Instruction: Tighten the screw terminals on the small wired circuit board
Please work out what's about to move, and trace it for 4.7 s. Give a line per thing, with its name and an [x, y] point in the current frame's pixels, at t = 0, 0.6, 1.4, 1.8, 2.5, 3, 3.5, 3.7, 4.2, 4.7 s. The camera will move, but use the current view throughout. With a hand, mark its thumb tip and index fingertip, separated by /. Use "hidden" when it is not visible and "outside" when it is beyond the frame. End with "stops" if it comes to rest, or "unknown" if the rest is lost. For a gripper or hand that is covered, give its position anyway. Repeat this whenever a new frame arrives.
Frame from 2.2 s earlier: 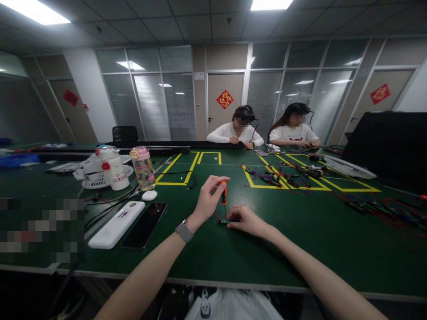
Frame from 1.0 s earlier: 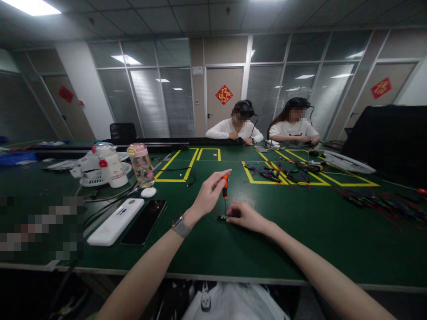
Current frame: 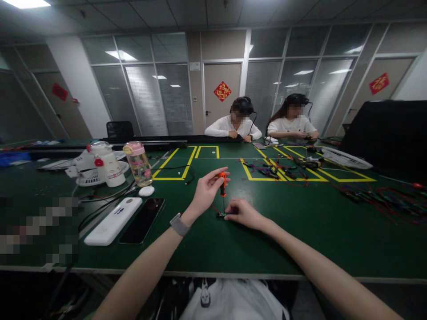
left hand: [225, 178]/[228, 169] [227, 182]/[232, 169] [230, 183]/[234, 176] [224, 178]/[232, 169] [232, 177]/[235, 175] [231, 179]/[231, 178] [235, 181]/[234, 177] [230, 178]/[237, 175] [237, 183]/[239, 175] [235, 181]/[238, 174]

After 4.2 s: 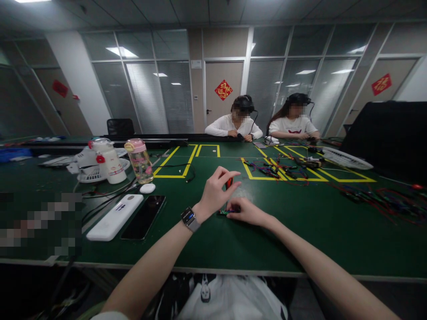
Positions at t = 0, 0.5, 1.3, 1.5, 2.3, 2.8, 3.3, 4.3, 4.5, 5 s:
left hand: [238, 182]/[240, 174] [236, 179]/[239, 172] [235, 179]/[235, 173] [230, 174]/[237, 169] [232, 176]/[237, 168] [232, 177]/[239, 169] [235, 180]/[241, 169] [232, 178]/[236, 170] [230, 177]/[236, 166] [237, 179]/[237, 176]

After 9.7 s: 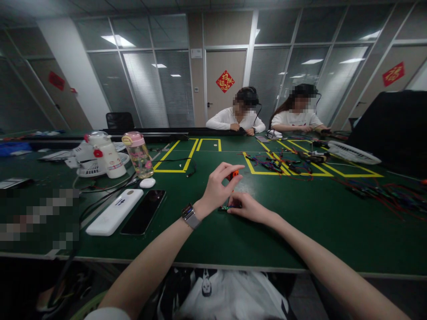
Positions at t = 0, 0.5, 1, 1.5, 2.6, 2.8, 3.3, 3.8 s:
left hand: [240, 175]/[245, 168] [236, 174]/[242, 168] [233, 172]/[240, 164] [236, 174]/[243, 166] [231, 171]/[239, 163] [237, 175]/[239, 167] [235, 172]/[236, 166] [235, 173]/[239, 168]

